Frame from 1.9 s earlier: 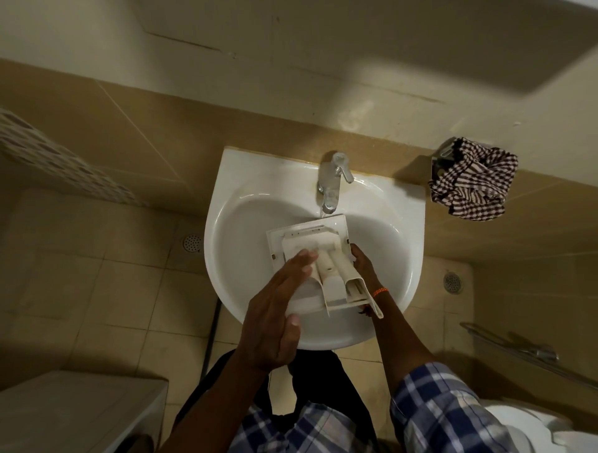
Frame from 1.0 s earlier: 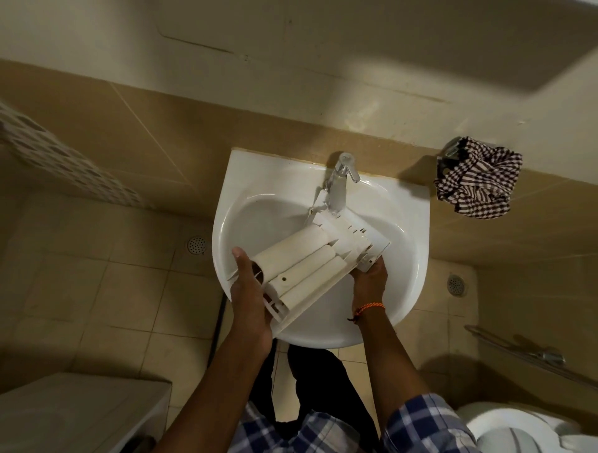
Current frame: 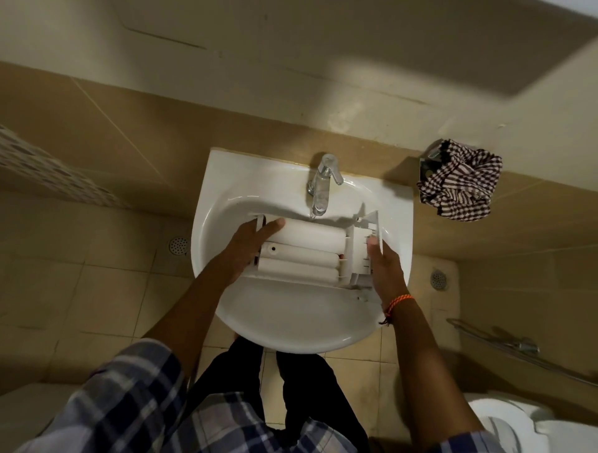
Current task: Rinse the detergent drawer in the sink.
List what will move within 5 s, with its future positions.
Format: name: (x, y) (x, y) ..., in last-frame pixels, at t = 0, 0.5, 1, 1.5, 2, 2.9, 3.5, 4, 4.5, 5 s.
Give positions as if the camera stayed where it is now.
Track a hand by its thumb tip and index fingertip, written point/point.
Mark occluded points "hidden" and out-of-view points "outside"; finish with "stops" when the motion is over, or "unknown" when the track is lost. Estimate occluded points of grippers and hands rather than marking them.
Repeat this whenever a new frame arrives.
white plastic detergent drawer: (316, 252) (325, 244) (323, 237) (333, 247) (327, 239) (327, 239) (312, 246) (266, 254) (270, 256) (284, 263)
left hand: (283, 219)/(284, 224) (283, 212)/(278, 235) (290, 201)/(279, 219) (286, 196)/(279, 217) (286, 198)/(278, 218) (284, 196)/(275, 217) (280, 210)/(270, 230) (249, 232)/(230, 242) (272, 247)/(260, 258) (269, 246)/(269, 234)
right hand: (374, 235)/(362, 233) (384, 239)/(372, 247) (366, 246)/(387, 225) (291, 234)/(332, 214) (297, 257)/(324, 236) (288, 265)/(298, 236) (286, 260)/(325, 233) (260, 238)/(273, 216) (274, 229)/(268, 234) (332, 231)/(319, 234)

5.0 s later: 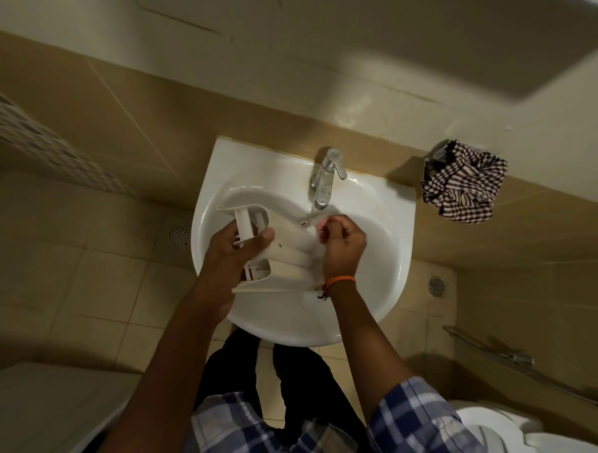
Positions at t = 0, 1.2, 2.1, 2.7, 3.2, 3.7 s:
white plastic detergent drawer: (282, 252) (285, 220) (249, 226) (267, 241) (256, 240) (265, 237)
left hand: (269, 234)/(270, 222) (293, 215)/(275, 198) (239, 213)/(231, 204) (272, 235)/(258, 217) (259, 239)/(258, 214) (190, 153)/(217, 167)
right hand: (332, 225)/(319, 228) (331, 213)/(326, 209) (300, 253)/(302, 226) (295, 224)/(303, 199) (297, 216)/(298, 196) (310, 242)/(320, 227)

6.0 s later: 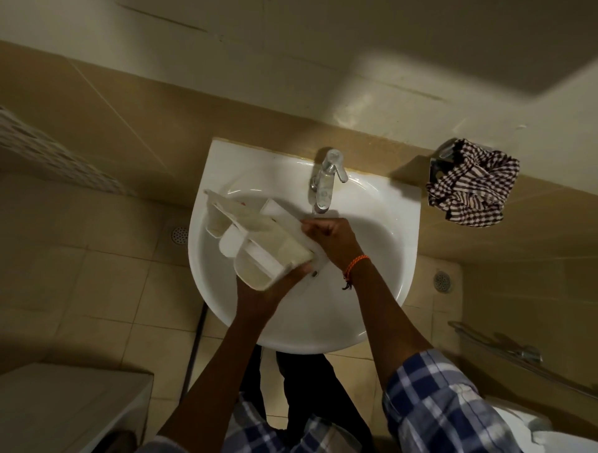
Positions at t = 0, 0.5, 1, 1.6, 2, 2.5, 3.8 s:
white plastic detergent drawer: hidden (306, 239) (265, 239) (272, 245) (254, 231) (250, 227) (259, 229)
right hand: (306, 228)/(304, 224) (324, 203)/(320, 201) (313, 229)/(319, 240) (319, 217)/(317, 217) (305, 223)/(309, 204) (296, 260)/(294, 225) (327, 223)/(317, 227)

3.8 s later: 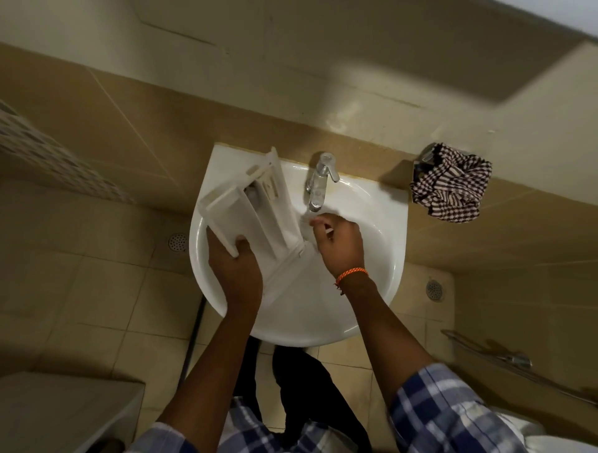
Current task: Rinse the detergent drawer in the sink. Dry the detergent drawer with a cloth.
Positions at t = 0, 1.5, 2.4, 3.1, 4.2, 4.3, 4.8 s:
white plastic detergent drawer: (257, 224) (300, 211) (312, 273) outside hidden hidden hidden
checkered cloth: (452, 183) (450, 175) (427, 205) (212, 384) outside hidden hidden
left hand: (240, 234)/(218, 222) (277, 181)/(283, 185) (280, 246)/(293, 246) outside unknown
right hand: (320, 220)/(311, 224) (428, 186)/(466, 160) (440, 207)/(439, 200) outside/(194, 422) unknown

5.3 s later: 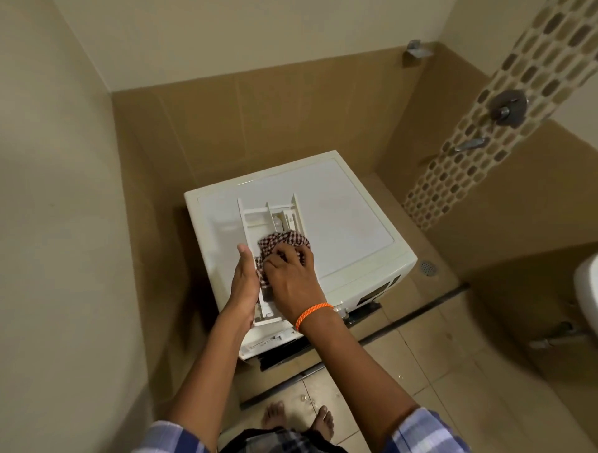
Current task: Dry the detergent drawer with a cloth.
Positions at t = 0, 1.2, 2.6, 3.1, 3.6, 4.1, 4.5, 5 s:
white plastic detergent drawer: (276, 257) (264, 242) (260, 241) (260, 245) (241, 238) (231, 238) (253, 242) (244, 237)
checkered cloth: (280, 252) (253, 246) (253, 260) (243, 232) (266, 239) (251, 255) (255, 221) (249, 232)
left hand: (242, 238)/(255, 245) (236, 230)/(262, 237) (234, 233)/(256, 246) (234, 241)/(246, 239) (212, 227)/(214, 232) (204, 225)/(209, 225) (225, 224)/(231, 225) (226, 219)/(232, 225)
right hand: (274, 286)/(271, 273) (264, 268)/(261, 253) (249, 270)/(255, 263) (249, 234)/(245, 224) (272, 229)/(264, 238) (267, 263)/(265, 256) (263, 233)/(259, 210) (258, 236)/(259, 228)

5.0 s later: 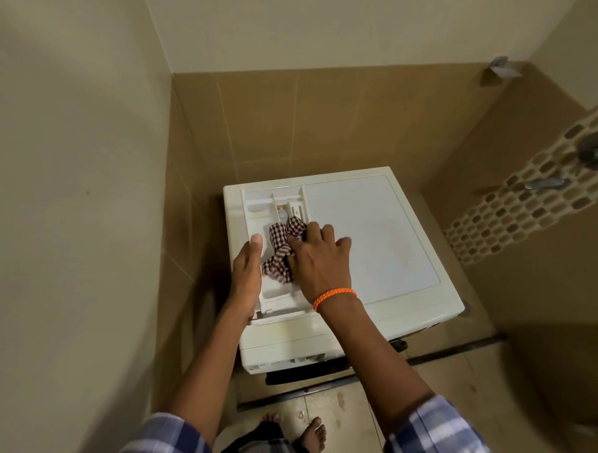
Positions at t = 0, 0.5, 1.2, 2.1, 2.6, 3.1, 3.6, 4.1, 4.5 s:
white plastic detergent drawer: (278, 254) (277, 250) (278, 254) (271, 256) (280, 254) (279, 256) (282, 259) (271, 251) (274, 242)
checkered cloth: (285, 248) (285, 281) (286, 256) (294, 261) (300, 255) (302, 281) (302, 260) (315, 269) (277, 285)
left hand: (264, 232)/(268, 237) (253, 234)/(260, 234) (257, 237)/(268, 239) (249, 239)/(255, 236) (256, 237)/(261, 235) (257, 243)/(261, 241) (260, 246)/(264, 254) (253, 244)/(247, 237) (263, 238)/(252, 229)
right hand: (294, 255)/(297, 246) (296, 283)/(305, 293) (287, 264)/(297, 263) (302, 275)/(305, 268) (304, 267)/(307, 260) (308, 281)/(315, 285) (308, 255)/(316, 266) (329, 273)/(333, 281) (270, 304)/(282, 306)

